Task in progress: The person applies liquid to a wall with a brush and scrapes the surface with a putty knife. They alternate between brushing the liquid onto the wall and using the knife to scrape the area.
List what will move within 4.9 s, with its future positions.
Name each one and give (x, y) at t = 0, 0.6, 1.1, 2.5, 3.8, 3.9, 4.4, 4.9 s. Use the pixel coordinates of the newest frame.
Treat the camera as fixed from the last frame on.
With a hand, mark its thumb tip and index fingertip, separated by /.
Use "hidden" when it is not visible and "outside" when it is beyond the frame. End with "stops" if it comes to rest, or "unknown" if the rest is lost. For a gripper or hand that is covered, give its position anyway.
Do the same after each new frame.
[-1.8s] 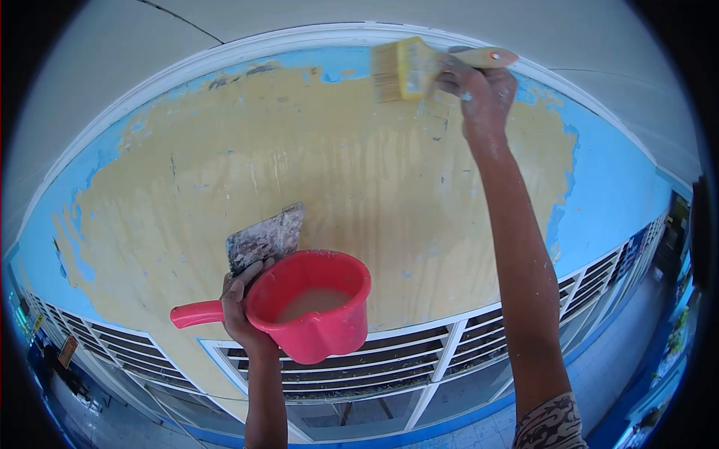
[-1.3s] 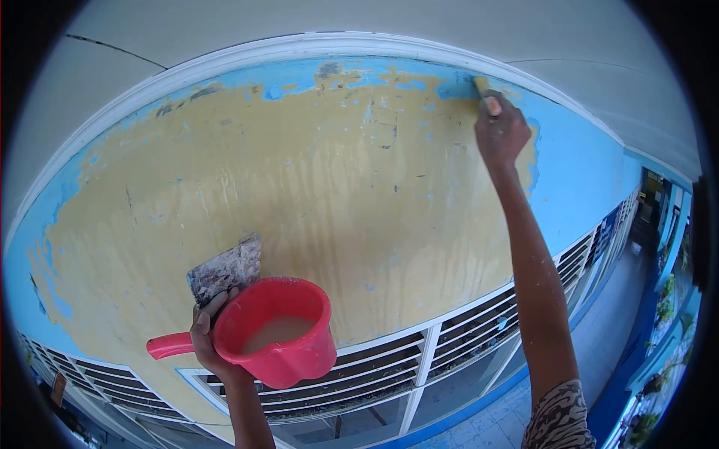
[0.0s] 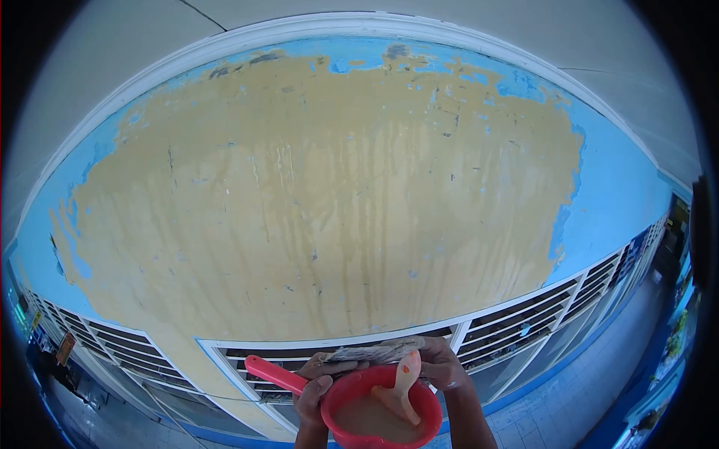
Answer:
red plastic dipper: (380, 413) (375, 420) (334, 336) (334, 257) stops
wide paintbrush: (403, 387) (406, 394) (350, 291) (306, 261) (301, 266) stops
wide metal putty knife: (374, 351) (453, 363) (468, 366) (433, 94) (420, 97) (416, 87) (417, 93) (403, 76)
left hand: (325, 382)/(351, 362) (318, 394)/(346, 385) (252, 319)/(285, 330) (251, 231)/(294, 238) (250, 242)/(294, 243) stops
right hand: (410, 370)/(394, 348) (460, 371)/(454, 361) (479, 374)/(470, 358) (426, 112)/(387, 78) (403, 115)/(366, 83) (398, 106)/(360, 74) (394, 110)/(367, 79) (381, 90)/(351, 62)

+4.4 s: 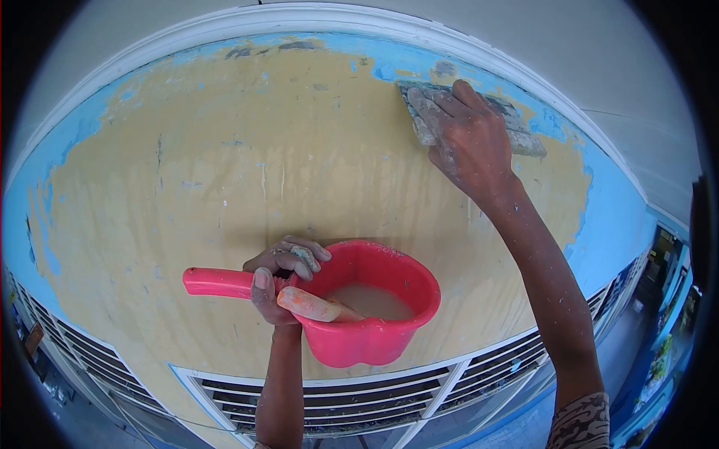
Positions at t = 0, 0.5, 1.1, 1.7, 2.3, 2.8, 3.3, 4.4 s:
wide metal putty knife: (470, 118) (458, 97) (444, 89) (444, 84) (448, 85) (459, 108) (464, 101) (472, 101)
right hand: (439, 133)/(418, 92) (429, 108)/(403, 69) (408, 97)/(386, 66) (405, 88)/(395, 70) (419, 89)/(397, 63) (421, 110)/(412, 89) (427, 102)/(423, 88) (441, 103)/(433, 84)

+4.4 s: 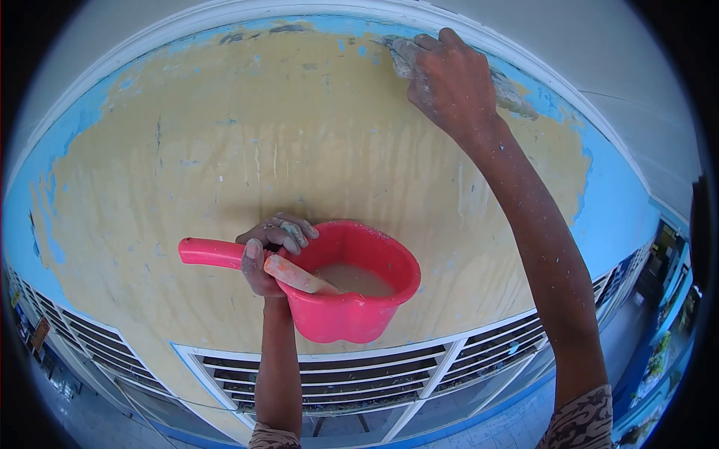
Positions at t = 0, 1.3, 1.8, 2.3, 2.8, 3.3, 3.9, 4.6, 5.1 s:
wide metal putty knife: (458, 76) (474, 85) (476, 86) (474, 78) (463, 77) (442, 80) (423, 74) (401, 47) (393, 60)
right hand: (428, 79)/(420, 60) (442, 90)/(422, 58) (445, 91)/(426, 60) (444, 82)/(427, 54) (427, 70)/(410, 44) (398, 80)/(394, 67) (372, 78)/(373, 71) (344, 52)/(344, 47) (336, 66)/(336, 59)

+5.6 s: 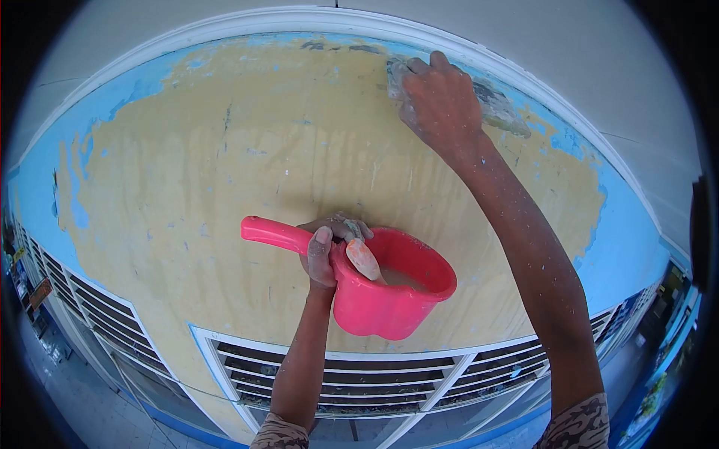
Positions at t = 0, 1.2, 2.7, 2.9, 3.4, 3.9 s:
wide paintbrush: (365, 262) (365, 264) (364, 263) (363, 264) (361, 269) (351, 270)
wide metal putty knife: (456, 95) (456, 87) (458, 88) (462, 98) (494, 107) (528, 219)
left hand: (323, 233)/(351, 244) (318, 231)/(349, 243) (321, 234)/(348, 243) (321, 235)/(347, 245) (317, 236)/(349, 248) (308, 234)/(347, 248)
right hand: (410, 88)/(409, 84) (412, 82)/(411, 75) (410, 84)/(410, 76) (421, 96)/(421, 87) (462, 110)/(458, 83) (517, 227)/(517, 198)

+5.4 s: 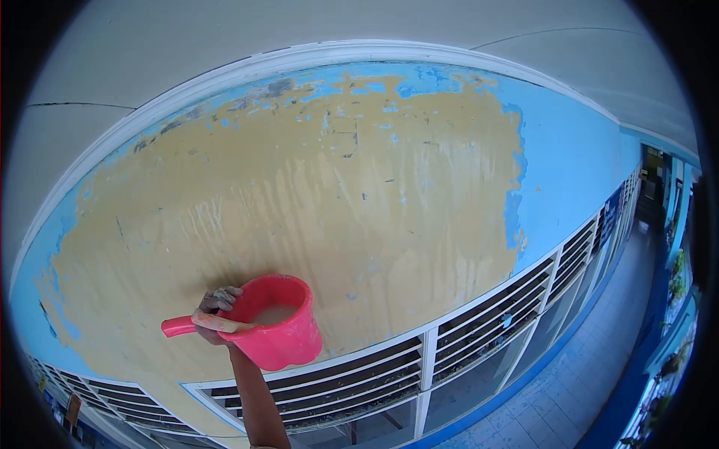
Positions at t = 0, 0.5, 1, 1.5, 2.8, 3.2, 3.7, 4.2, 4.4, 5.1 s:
red plastic dipper: hidden hidden (281, 242) (279, 247) (292, 326) (296, 345) (315, 339) (358, 356) (335, 369) (310, 342)
wide paintbrush: hidden hidden (222, 224) (222, 228) (290, 340) (304, 356) (358, 349) (397, 328) (375, 335) (340, 311)
wide metal putty knife: hidden hidden (481, 438) (447, 389) (442, 321) (430, 303) (439, 295) (417, 239) (396, 243) (440, 237)

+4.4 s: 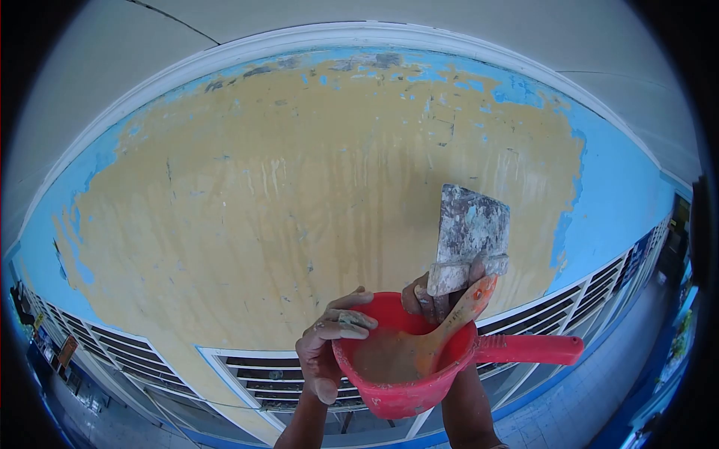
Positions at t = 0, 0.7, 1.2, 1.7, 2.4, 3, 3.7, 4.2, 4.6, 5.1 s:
red plastic dipper: (402, 355) (389, 323) (410, 224) (448, 199) (445, 207) (432, 224) (435, 226) (439, 223) stops
wide paintbrush: (451, 323) (427, 295) (442, 190) (478, 165) (472, 177) (460, 202) (462, 201) (467, 198) (471, 198) (472, 206)
wide metal putty knife: (470, 238) (514, 240) (557, 339) (565, 315) (541, 129) (504, 132) (528, 131) (530, 117) (534, 130) (523, 106)
left hand: (327, 400)/(357, 322) (312, 311)/(326, 324) (351, 171)/(350, 208) (396, 138)/(397, 169) (415, 161)/(402, 176) (405, 183)/(394, 197) stops
right hand: (472, 263)/(446, 239) (506, 251)/(478, 242) (538, 330)/(519, 328) (532, 333)/(551, 318) (542, 146)/(546, 128) (509, 149)/(498, 116) (521, 142)/(506, 112) (527, 135)/(510, 101) (526, 143)/(507, 110) (517, 120)/(501, 87)

